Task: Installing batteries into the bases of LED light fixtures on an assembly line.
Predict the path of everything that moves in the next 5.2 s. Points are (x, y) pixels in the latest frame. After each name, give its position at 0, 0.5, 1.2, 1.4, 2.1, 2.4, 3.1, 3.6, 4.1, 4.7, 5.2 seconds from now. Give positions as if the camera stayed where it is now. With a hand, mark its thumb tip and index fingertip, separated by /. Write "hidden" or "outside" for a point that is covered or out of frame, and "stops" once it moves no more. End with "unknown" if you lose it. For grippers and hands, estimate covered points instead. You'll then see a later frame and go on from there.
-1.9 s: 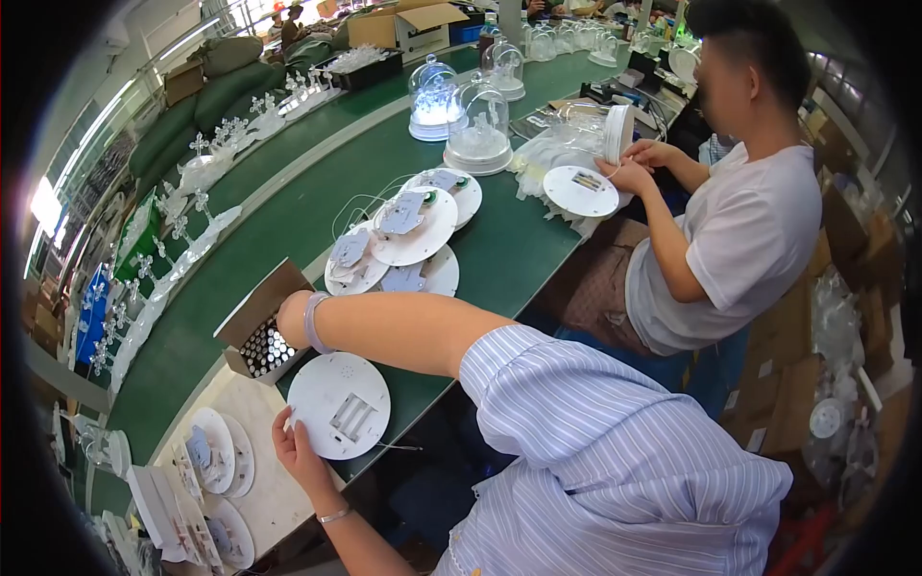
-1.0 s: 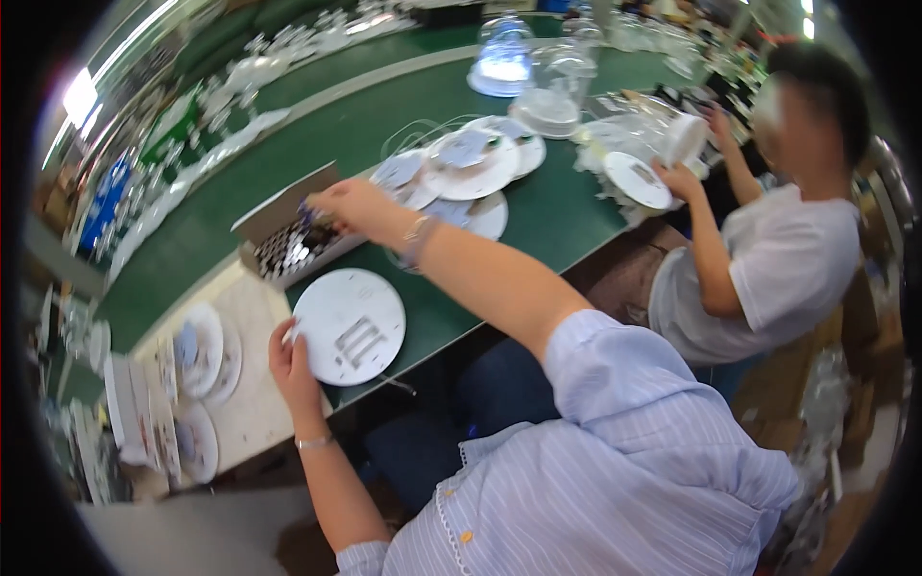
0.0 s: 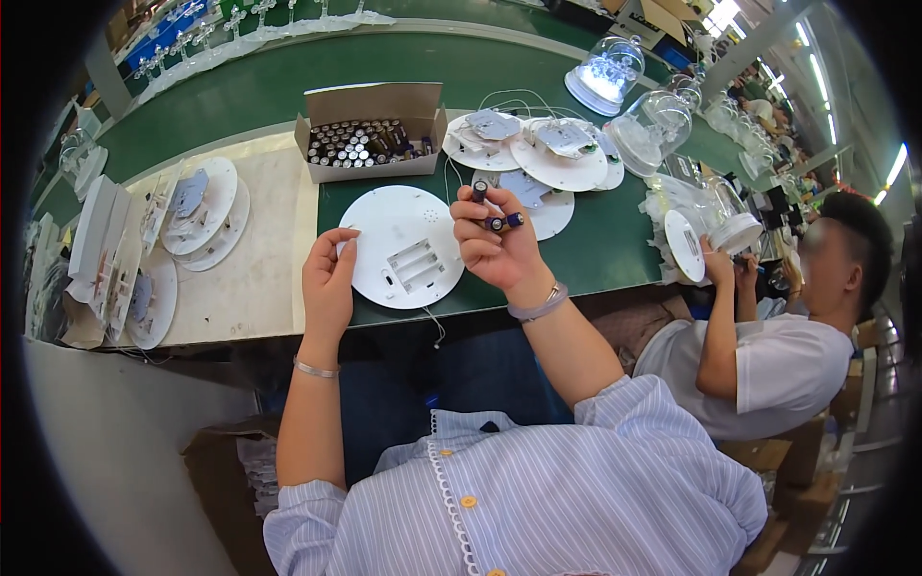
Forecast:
bunch of blue and gold batteries: (493, 212) (488, 214) (471, 197) (466, 191) (450, 215) (447, 236) (428, 252) (425, 258) (423, 258) (437, 239) (427, 251)
right hand: (488, 188)/(477, 193) (479, 183)/(468, 188) (461, 176)/(425, 182) (458, 175)/(422, 181) (430, 193)/(423, 203) (425, 213)/(428, 221) (429, 248)/(433, 243) (425, 249)/(438, 244) (427, 256)/(450, 239) (442, 216)/(434, 219) (434, 258)/(430, 241)

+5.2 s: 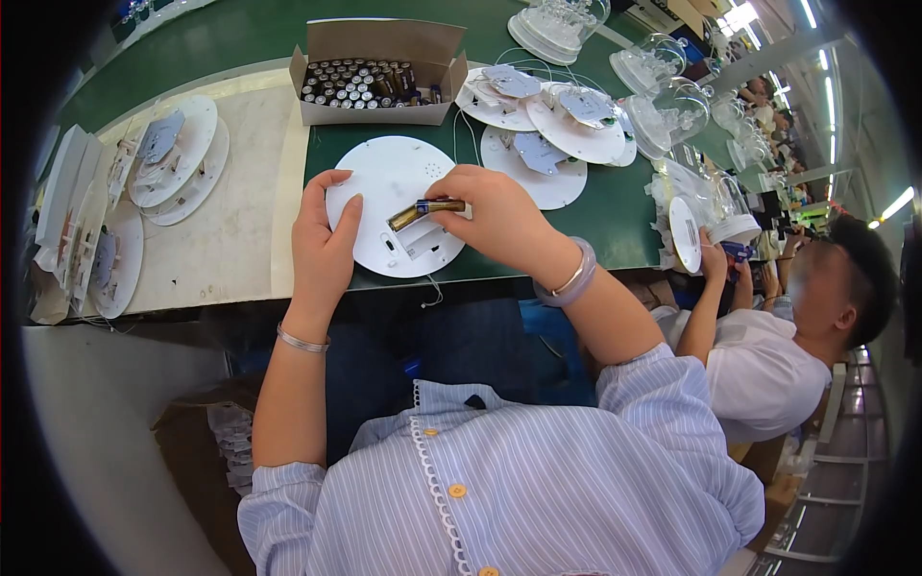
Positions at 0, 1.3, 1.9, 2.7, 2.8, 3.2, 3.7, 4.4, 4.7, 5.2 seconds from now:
round white lamp base: hidden (397, 207) (394, 205) (387, 203) (387, 203) (389, 203) (393, 204) (370, 196) (366, 194) (348, 183)
bunch of blue and gold batteries: (428, 210) (408, 219) (404, 218) (404, 221) (402, 221) (408, 220) (414, 226) (384, 221) (383, 219) (368, 200)
right hand: (435, 218)/(432, 199) (449, 221)/(448, 205) (442, 226)/(442, 205) (390, 177)/(405, 172) (403, 192)/(411, 179) (426, 210)/(411, 183) (447, 227)/(445, 214) (413, 217)/(420, 205) (407, 219)/(417, 200) (429, 200)/(422, 186)

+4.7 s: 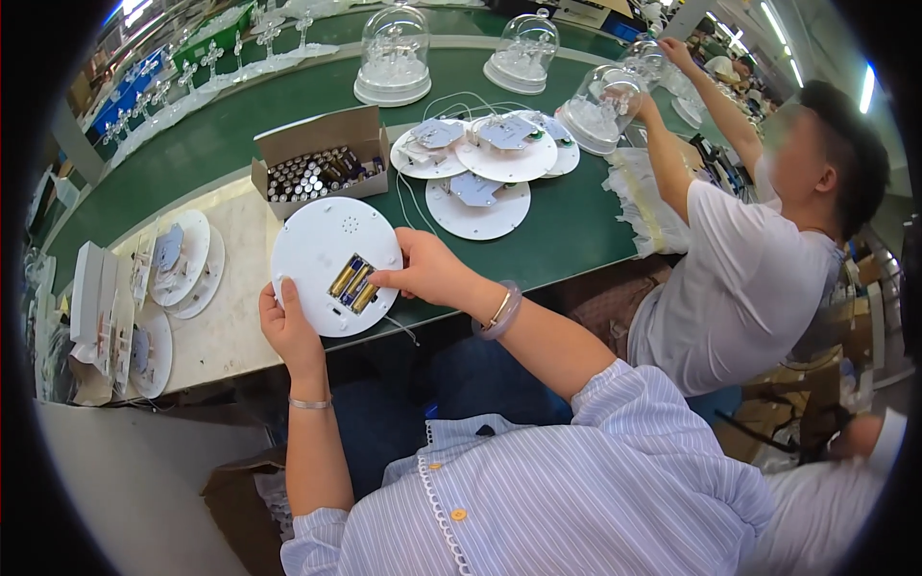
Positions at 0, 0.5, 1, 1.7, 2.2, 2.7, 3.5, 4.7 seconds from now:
round white lamp base: (337, 266) (322, 260) (184, 300) (172, 364) (191, 334) (200, 347) (148, 423) (169, 484)
bunch of blue and gold batteries: (356, 284) (342, 271) hidden hidden hidden hidden hidden hidden
left hand: (283, 280)/(290, 278) (268, 282)/(280, 275) (196, 347)/(200, 319) (195, 396)/(189, 341) (207, 379)/(199, 312) (214, 387)/(204, 322) (180, 405)/(201, 352) (180, 476)/(184, 475)
right hand: (373, 280)/(381, 261) (382, 260)/(379, 249) (413, 404)/(421, 405) (386, 449)/(378, 469) (390, 389)/(365, 329) (411, 355)/(370, 302) (441, 342)/(421, 335) (442, 429)/(413, 411)

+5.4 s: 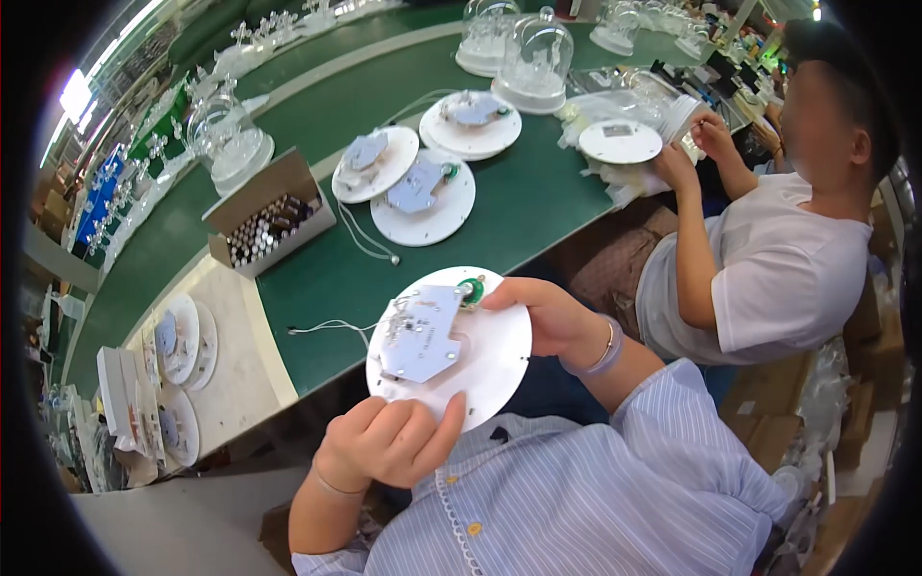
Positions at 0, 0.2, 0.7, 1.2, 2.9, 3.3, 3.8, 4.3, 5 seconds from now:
round white lamp base: (449, 347) (504, 277) (537, 218) (516, 204) stops
round white lamp base: hidden hidden hidden hidden (86, 336) (163, 332) (232, 324) (314, 323) (336, 307)
left hand: (442, 421)/(453, 404) (401, 393)/(390, 370) (286, 329)/(304, 339) (305, 329)/(319, 339) (93, 386)/(95, 381) (160, 411)/(151, 404) (197, 401)/(194, 388) (254, 342)/(260, 331) (287, 306)/(293, 308)
right hand: (490, 289)/(449, 299) (546, 237)/(513, 237) (555, 191)/(561, 174) (529, 164)/(527, 152) (417, 283)/(409, 279) (379, 308)/(365, 297) (351, 302)/(336, 283) (364, 286)/(368, 307) (380, 281)/(390, 297)

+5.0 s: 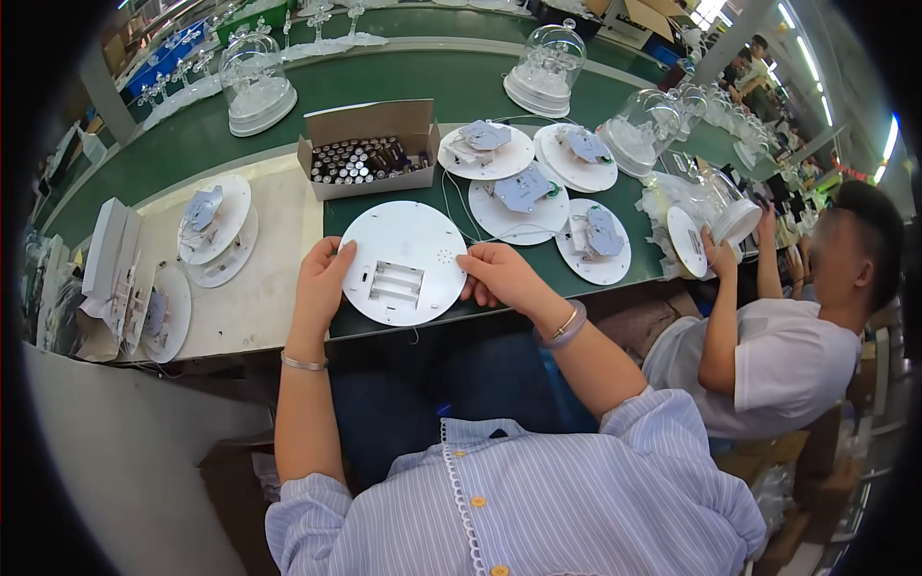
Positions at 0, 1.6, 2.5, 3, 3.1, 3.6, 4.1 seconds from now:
bunch of blue and gold batteries: hidden hidden (377, 157) (414, 132) (422, 132) (385, 148) hidden
right hand: (459, 258)/(460, 276) (390, 173)/(394, 170) (374, 164)/(375, 154) (415, 121)/(413, 132) (418, 119)/(416, 130) (381, 159)/(378, 150) (389, 156)/(387, 157)

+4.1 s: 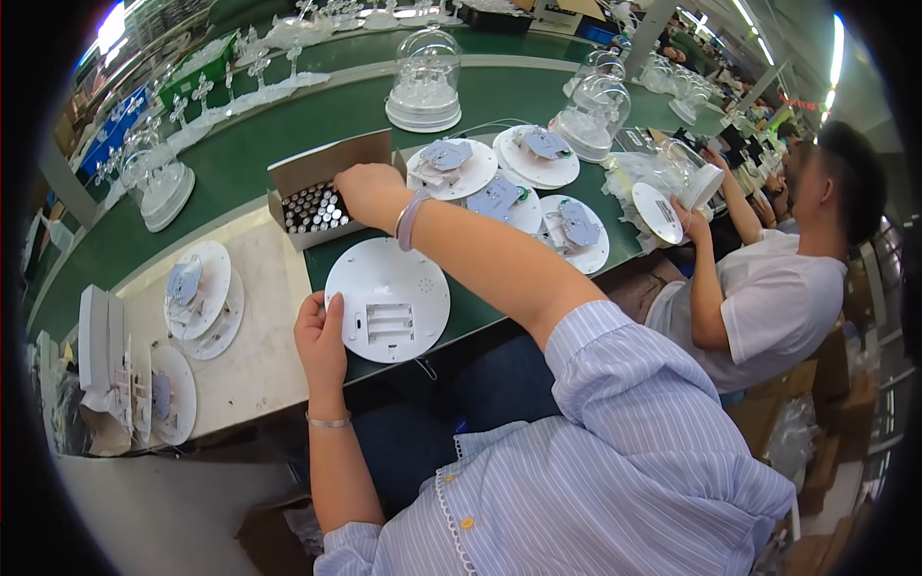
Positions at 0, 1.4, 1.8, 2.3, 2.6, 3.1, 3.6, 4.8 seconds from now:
round white lamp base: (386, 300) (386, 296) (386, 297) (382, 298) (383, 301) (380, 304) (377, 306) (375, 317)
bunch of blue and gold batteries: hidden (402, 299) (394, 304) (383, 307) (384, 309) (380, 310) (376, 314) (377, 333)
left hand: (336, 296)/(338, 296) (338, 292)/(335, 283) (337, 293)/(333, 276) (335, 297)/(332, 278) (332, 302)/(330, 280) (329, 303)/(327, 282) (326, 304)/(323, 283) (324, 325)/(318, 305)
right hand: (353, 195)/(350, 196) (402, 311)/(405, 294) (416, 308)/(405, 299) (409, 309)/(407, 297) (407, 319)/(405, 302) (404, 316)/(404, 299) (403, 323)/(405, 297) (505, 73)/(501, 74)

